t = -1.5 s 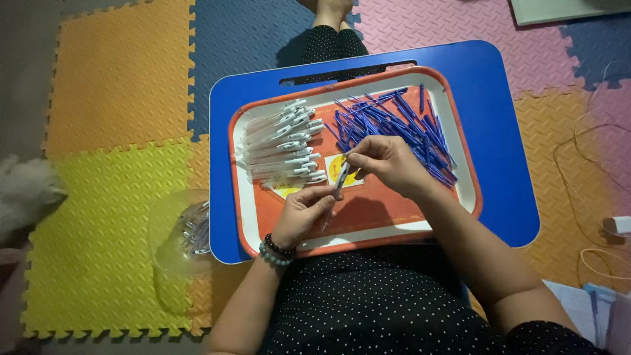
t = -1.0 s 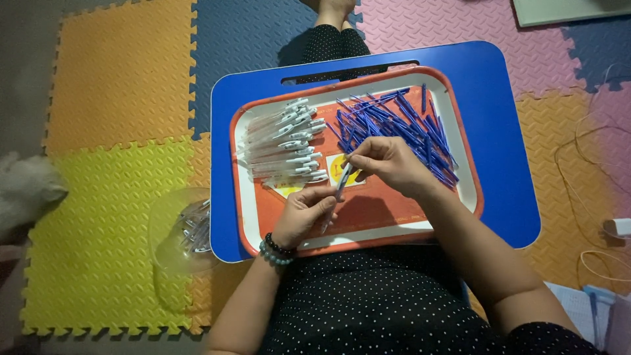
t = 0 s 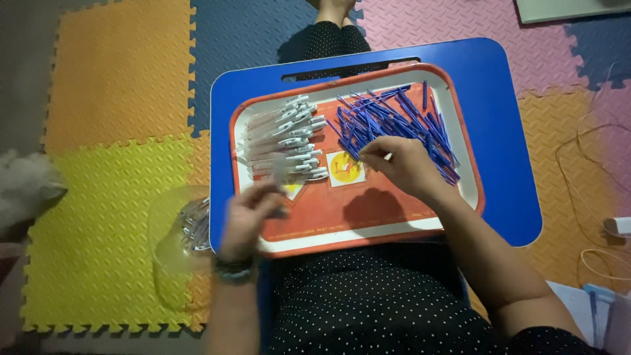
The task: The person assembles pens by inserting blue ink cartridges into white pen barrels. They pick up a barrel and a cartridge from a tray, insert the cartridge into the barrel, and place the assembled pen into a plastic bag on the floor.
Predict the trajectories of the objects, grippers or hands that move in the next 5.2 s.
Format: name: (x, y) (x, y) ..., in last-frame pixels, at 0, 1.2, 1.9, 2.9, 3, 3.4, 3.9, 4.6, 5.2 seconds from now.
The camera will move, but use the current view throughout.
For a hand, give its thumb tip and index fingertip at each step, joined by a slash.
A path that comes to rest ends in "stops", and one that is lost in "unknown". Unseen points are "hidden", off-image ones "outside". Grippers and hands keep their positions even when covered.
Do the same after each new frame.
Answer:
white pen barrel: (301, 177) (322, 182) (345, 184) stops
thin blue ink refill: hidden hidden hidden (372, 103) (374, 104) (376, 107) (352, 143) hidden hidden
blue ink cartridge: hidden hidden hidden hidden hidden hidden hidden (372, 128) (352, 139)
left hand: (281, 197)/(279, 180) (310, 194)/(313, 186) (340, 195)/(344, 186) (340, 194)/(341, 177) stops
right hand: (365, 158)/(362, 152) (380, 146)/(384, 134) (357, 153)/(361, 145) (373, 108)/(374, 108) (380, 104)/(381, 95) (375, 107)/(380, 92) (361, 135)/(355, 129) (368, 130)/(368, 123) (358, 143)/(351, 128)

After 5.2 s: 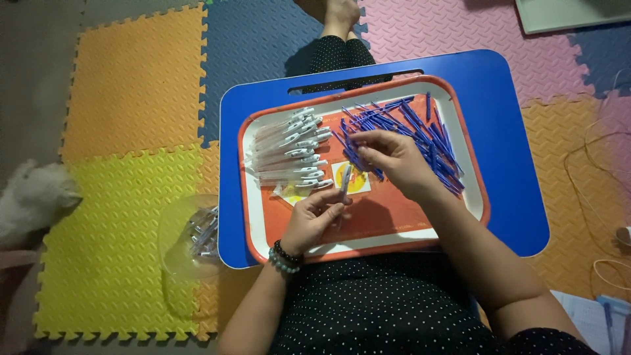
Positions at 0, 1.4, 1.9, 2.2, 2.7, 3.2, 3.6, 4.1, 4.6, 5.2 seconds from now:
white pen barrel: (343, 190) (347, 194) (343, 194) (343, 194) (343, 195) (300, 196) (172, 205) hidden hidden hidden
white pen barrel: hidden hidden hidden hidden hidden hidden (306, 184) (307, 188) (345, 186) (362, 193)
blue ink cartridge: (355, 147) (355, 163) (351, 167) hidden hidden hidden hidden hidden hidden hidden
left hand: (342, 203)/(344, 187) (343, 208)/(345, 193) (339, 207)/(342, 192) (338, 205)/(340, 191) (336, 207)/(340, 195) (313, 200)/(315, 186) (174, 223)/(168, 214) (299, 201)/(299, 192) (341, 204)/(347, 190) (355, 211)/(360, 198)
right hand: (360, 151)/(354, 136) (360, 148)/(357, 148) (358, 155)/(351, 151) (353, 158)/(354, 164) (352, 160)/(355, 169) (361, 159)/(358, 155) (371, 178)/(378, 175) (375, 174)/(372, 169) (380, 165)/(375, 147) (370, 171)/(371, 159)

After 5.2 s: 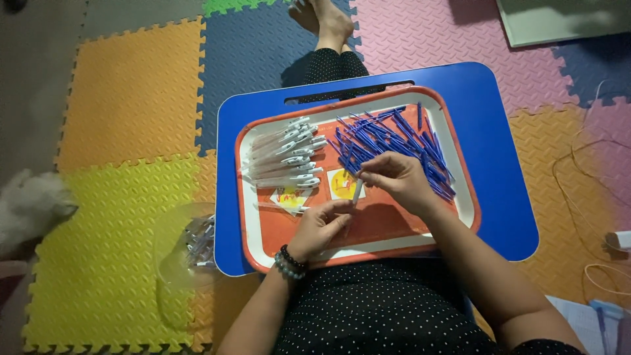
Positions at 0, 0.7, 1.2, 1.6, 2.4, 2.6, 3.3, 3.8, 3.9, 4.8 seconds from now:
blue ink cartridge: hidden hidden hidden hidden (399, 185) (397, 181) (365, 161) (360, 170) (360, 171) hidden
right hand: (362, 177)/(363, 165) (439, 155)/(445, 155) (428, 153)/(436, 153) (380, 152)/(400, 106) (401, 182)/(400, 179) (400, 188)/(402, 185) (367, 161)/(368, 137) (363, 162)/(364, 148) (365, 159)/(364, 150) (358, 167)/(355, 166)

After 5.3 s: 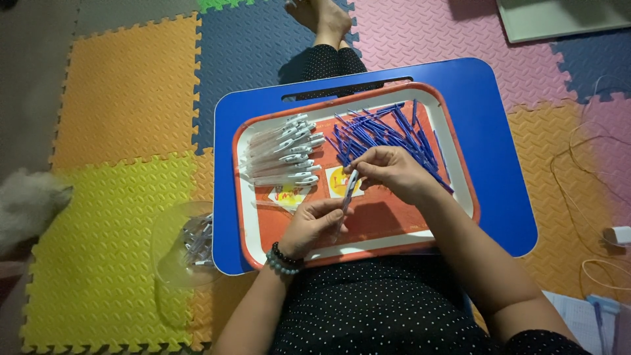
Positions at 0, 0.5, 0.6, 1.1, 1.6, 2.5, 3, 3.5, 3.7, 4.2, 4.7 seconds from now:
white pen barrel: (347, 197) (347, 199) (345, 196) (166, 203) hidden hidden hidden hidden hidden hidden hidden
white pen barrel: (281, 207) (281, 207) (281, 207) (281, 207) (289, 207) (343, 194) (335, 197) stops
blue ink cartridge: hidden hidden hidden hidden hidden (415, 112) (415, 112) (414, 105) (414, 111) (350, 157) (359, 166)
left hand: (340, 211)/(345, 200) (340, 213)/(344, 202) (337, 212)/(342, 199) (173, 220)/(166, 211) (293, 214)/(296, 206) (342, 196)/(342, 183) (337, 197)/(335, 180) (340, 200)/(336, 182) stops
right hand: (360, 165)/(355, 163) (359, 166)/(359, 168) (360, 164)/(357, 164) (353, 178)/(354, 173) (350, 177)/(351, 176) (355, 167)/(354, 160) (368, 162)/(366, 156) (414, 117)/(413, 115) (406, 124)/(412, 127) (368, 161)/(357, 154) (370, 161)/(363, 162)

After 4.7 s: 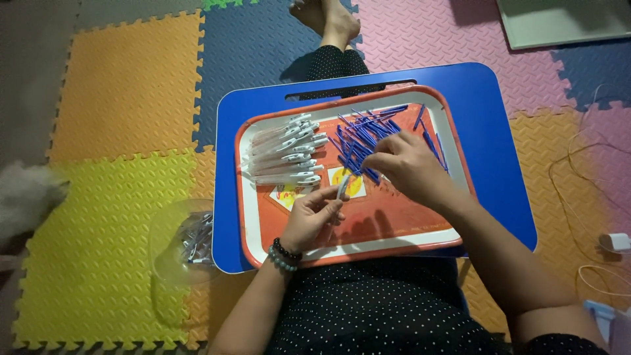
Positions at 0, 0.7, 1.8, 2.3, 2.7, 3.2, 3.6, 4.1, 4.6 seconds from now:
blue ink cartridge: hidden (426, 199) (352, 166) (357, 175) (354, 170) hidden hidden hidden hidden
right hand: (373, 163)/(366, 163) (429, 208)/(434, 198) (361, 158)/(357, 154) (361, 159)/(362, 158) (362, 163)/(352, 158) (358, 169)/(354, 165) (366, 158)/(360, 155) (364, 162)/(359, 164) (363, 162)/(363, 167)

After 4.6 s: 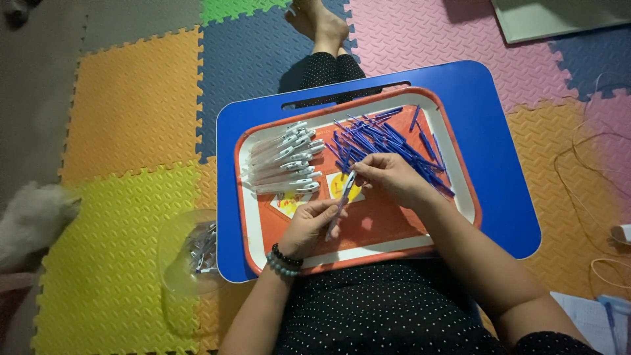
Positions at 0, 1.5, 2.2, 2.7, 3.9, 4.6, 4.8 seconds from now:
white pen barrel: (343, 199) (207, 188) hidden hidden hidden hidden hidden
white pen barrel: hidden (293, 186) (295, 191) (293, 193) (345, 197) (335, 196) (338, 195)
left hand: (334, 206)/(340, 201) (211, 203)/(207, 193) (288, 199)/(291, 189) (289, 208)/(292, 193) (344, 212)/(345, 201) (339, 209)/(337, 196) (340, 212)/(340, 197)
right hand: (358, 165)/(358, 171) (375, 169)/(376, 166) (329, 200)/(330, 199) (355, 193)/(355, 188) (356, 178)/(354, 175) (402, 150)/(401, 146) (399, 153)/(404, 149)

